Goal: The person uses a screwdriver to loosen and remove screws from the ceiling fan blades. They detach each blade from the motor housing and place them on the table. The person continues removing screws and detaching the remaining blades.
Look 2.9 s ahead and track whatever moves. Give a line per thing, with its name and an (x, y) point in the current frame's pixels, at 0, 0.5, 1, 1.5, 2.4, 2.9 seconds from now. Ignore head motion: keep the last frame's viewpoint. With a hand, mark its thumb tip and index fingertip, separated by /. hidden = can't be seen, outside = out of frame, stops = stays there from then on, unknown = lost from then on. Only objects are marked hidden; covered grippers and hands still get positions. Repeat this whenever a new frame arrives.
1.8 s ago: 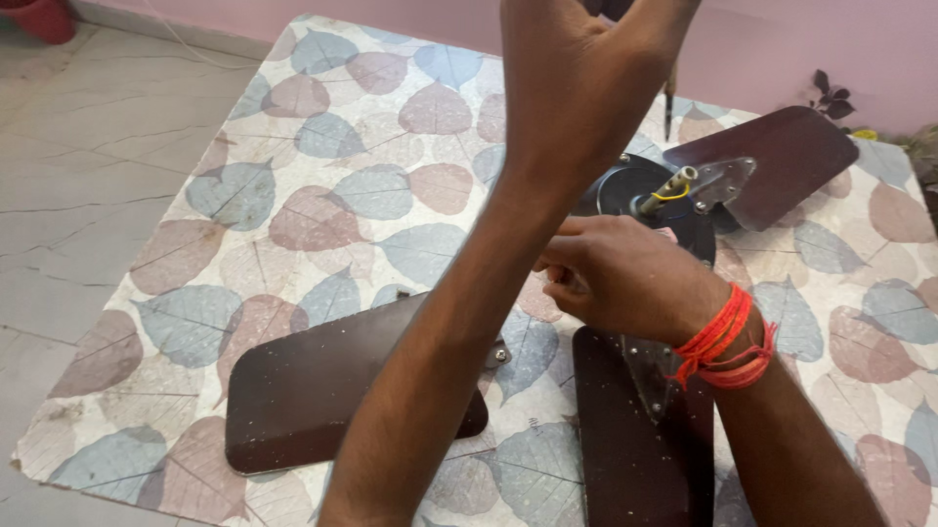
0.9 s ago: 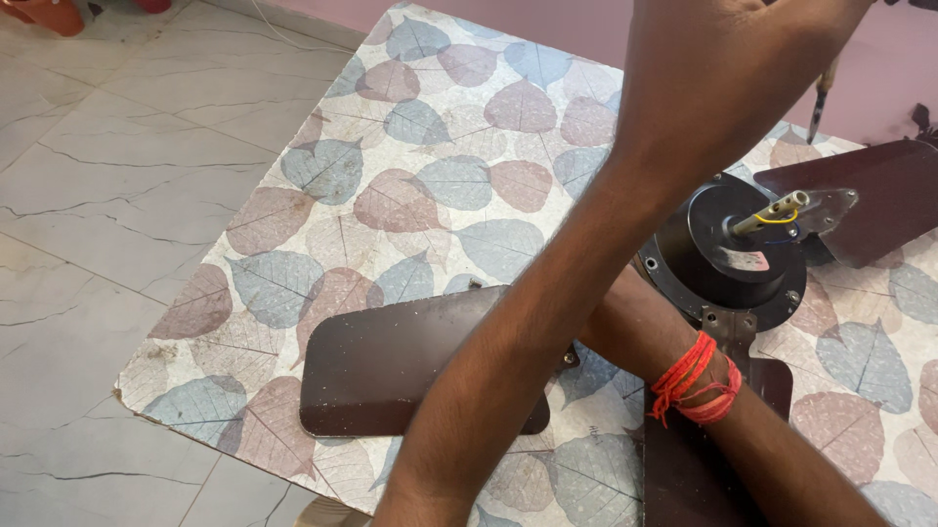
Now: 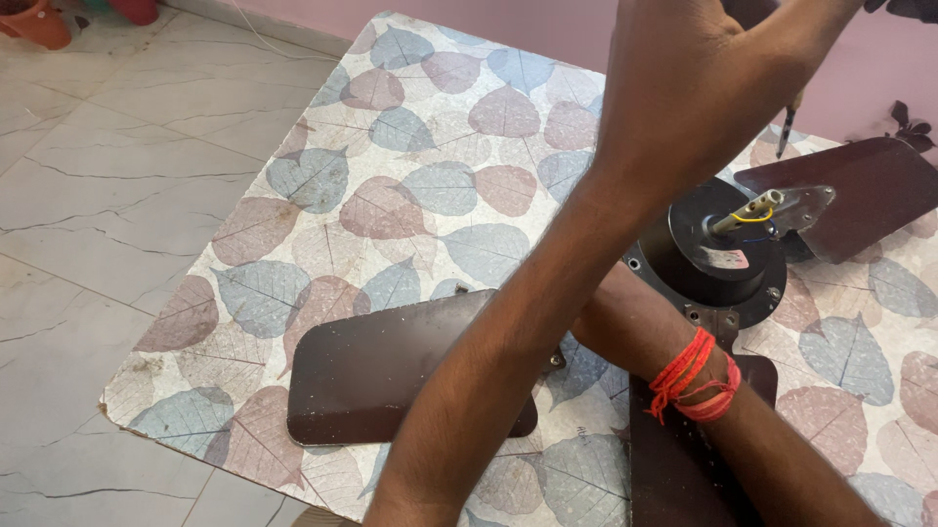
yellow-handled screwdriver: (793, 105) (788, 151) (919, 200) outside (844, 264) (846, 271)
left hand: outside/(805, 56) (924, 10)/(873, 12) (937, 236)/outside outside (675, 405)/(651, 320) (638, 370)/(643, 334)
right hand: (563, 298)/(559, 301) (800, 256)/(797, 235) outside outside (888, 254)/(867, 225) (871, 264)/(862, 229)

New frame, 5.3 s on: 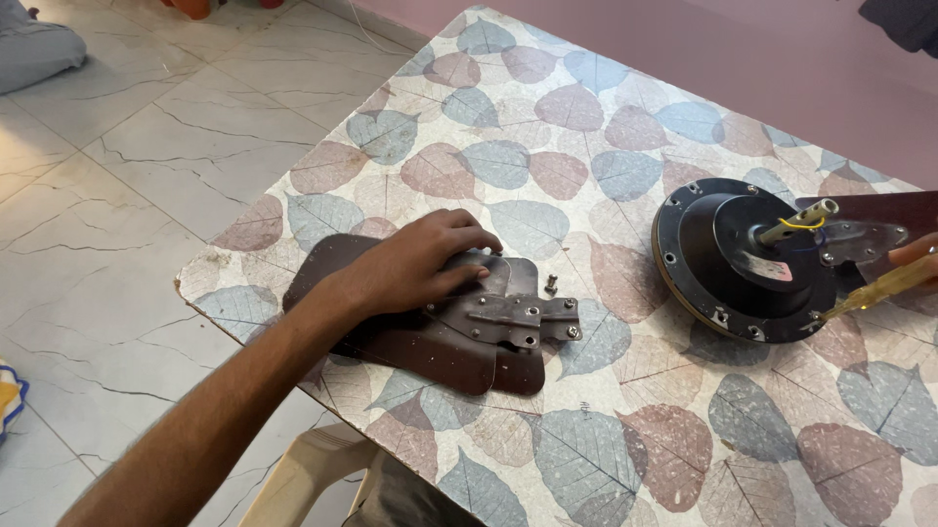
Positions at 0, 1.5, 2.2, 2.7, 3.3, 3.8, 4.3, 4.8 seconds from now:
yellow-handled screwdriver: hidden (920, 257) (845, 265) (842, 268) (836, 279) (841, 281) (838, 278) (831, 266)
brown fan blade: (403, 315) (413, 281) stops
black fan motor housing: (744, 258) (733, 243) (736, 240) (734, 243) stops
left hand: (486, 274)/(498, 249) (699, 306)/(753, 180) (681, 290)/(747, 205) (672, 287)/(747, 207) stops

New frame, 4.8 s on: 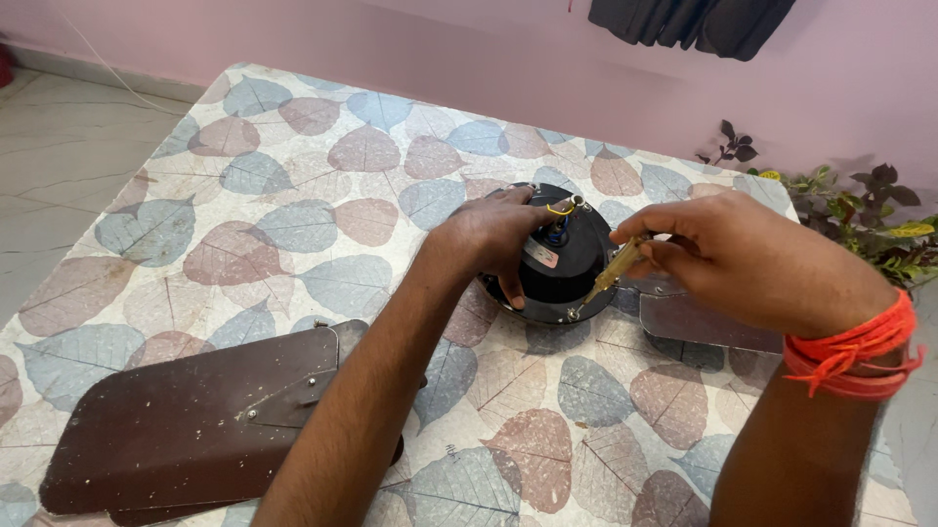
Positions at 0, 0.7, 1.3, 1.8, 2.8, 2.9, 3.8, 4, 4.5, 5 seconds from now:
yellow-handled screwdriver: (617, 265) (608, 279) (604, 284) (598, 284) (603, 286) (604, 280) (616, 261) (626, 265) (607, 347) (639, 358)
left hand: (513, 312)/(555, 214) (575, 313)/(540, 185) (560, 327)/(537, 189) (562, 325)/(538, 188) (561, 324)/(538, 186) (561, 324)/(539, 185) (561, 328)/(537, 191) (558, 328)/(536, 194) (554, 313)/(551, 174) (571, 366)/(577, 287)
right hand: (650, 254)/(617, 238) (601, 263)/(618, 275) (609, 281)/(602, 275) (597, 272)/(599, 272) (605, 276)/(604, 258) (603, 277)/(595, 256) (606, 277)/(586, 230) (611, 287)/(599, 244) (610, 350)/(619, 314) (636, 366)/(672, 341)

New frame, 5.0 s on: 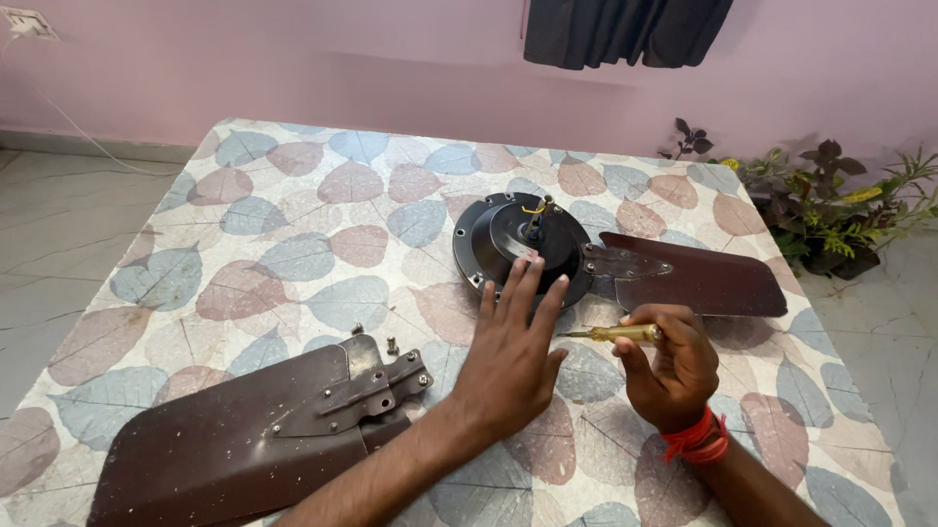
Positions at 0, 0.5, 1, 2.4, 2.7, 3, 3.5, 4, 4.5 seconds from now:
yellow-handled screwdriver: (623, 334) (634, 317) (637, 319) (612, 276) (611, 274) (610, 272) (612, 268) (610, 272) (620, 289)
left hand: (564, 351)/(558, 277) (568, 385)/(550, 306) (545, 379)/(537, 294) (558, 391)/(551, 388) (556, 390)/(549, 389) (556, 393)/(548, 390) (556, 392)/(555, 380) (557, 395)/(555, 379) (558, 386)/(569, 348)
right hand: (622, 341)/(649, 313) (637, 327)/(672, 313) (637, 330)/(672, 317) (611, 279)/(636, 252) (609, 278)/(632, 249) (610, 276)/(630, 245) (614, 269)/(633, 241) (610, 274)/(617, 238) (610, 296)/(645, 259)

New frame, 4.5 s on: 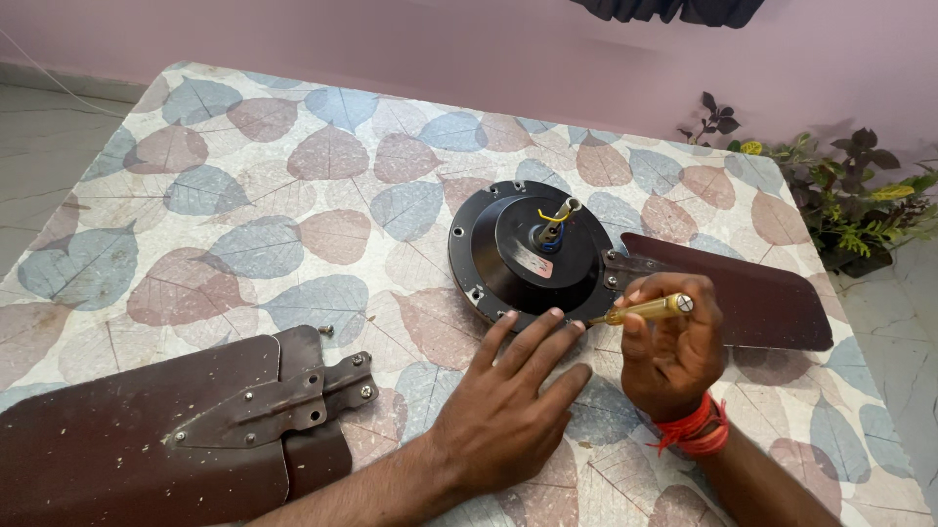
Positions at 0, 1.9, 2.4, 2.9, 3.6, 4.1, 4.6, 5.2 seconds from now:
yellow-handled screwdriver: (645, 310) (623, 307) (624, 287) (610, 281) (602, 269) (593, 276) (596, 270) (608, 270)
left hand: (562, 413)/(578, 371) outside (602, 298)/(637, 245) (591, 306)/(602, 274) (581, 296)/(587, 273) (589, 309)/(581, 286) (593, 312)/(574, 287) (590, 305)/(595, 275)
right hand: (631, 316)/(679, 279) (589, 316)/(595, 299) (582, 313)/(582, 301) (574, 316)/(577, 298) (574, 312)/(588, 325) (577, 316)/(587, 315) (579, 318)/(591, 312) (587, 310)/(592, 311)

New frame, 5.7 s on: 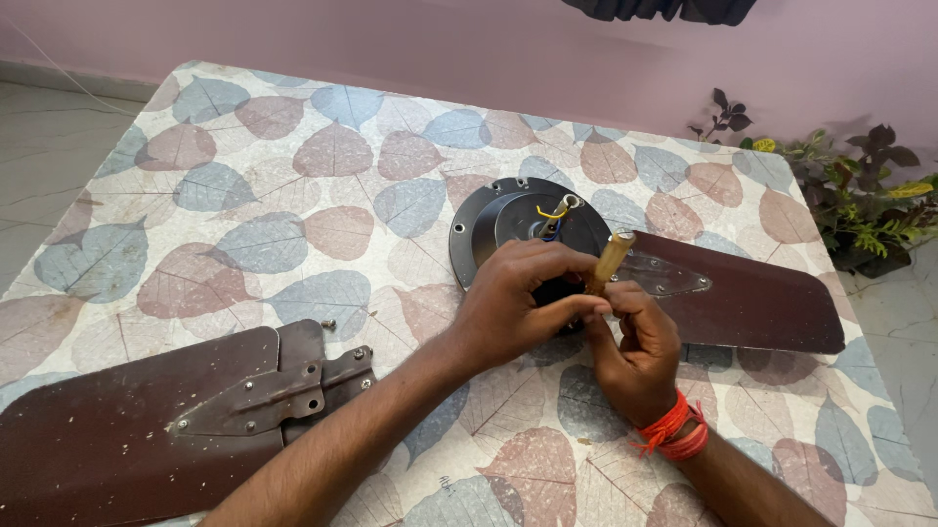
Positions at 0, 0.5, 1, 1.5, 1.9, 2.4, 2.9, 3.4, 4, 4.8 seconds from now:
yellow-handled screwdriver: (608, 263) (603, 268) (595, 268) (594, 269) (601, 264) (582, 240) (589, 248) (595, 249) (684, 303) (653, 327)
small metal screw: hidden hidden hidden hidden hidden (564, 321) (565, 319) (547, 357) (460, 339) (357, 318)
left hand: (601, 307)/(594, 280) (600, 306)/(597, 277) (600, 310)/(591, 283) (599, 309)/(583, 277) (593, 297)/(593, 276) (577, 273)/(573, 253) (580, 278)/(575, 260) (585, 282)/(580, 259) (680, 331)/(671, 297) (619, 326)/(628, 303)
right hand: (589, 312)/(594, 306) (583, 317)/(598, 297) (578, 318)/(596, 294) (579, 319)/(592, 291) (589, 312)/(599, 287) (566, 324)/(575, 307) (563, 321)/(574, 328) (548, 364)/(557, 370) (536, 333)/(532, 310) (365, 322)/(373, 322)

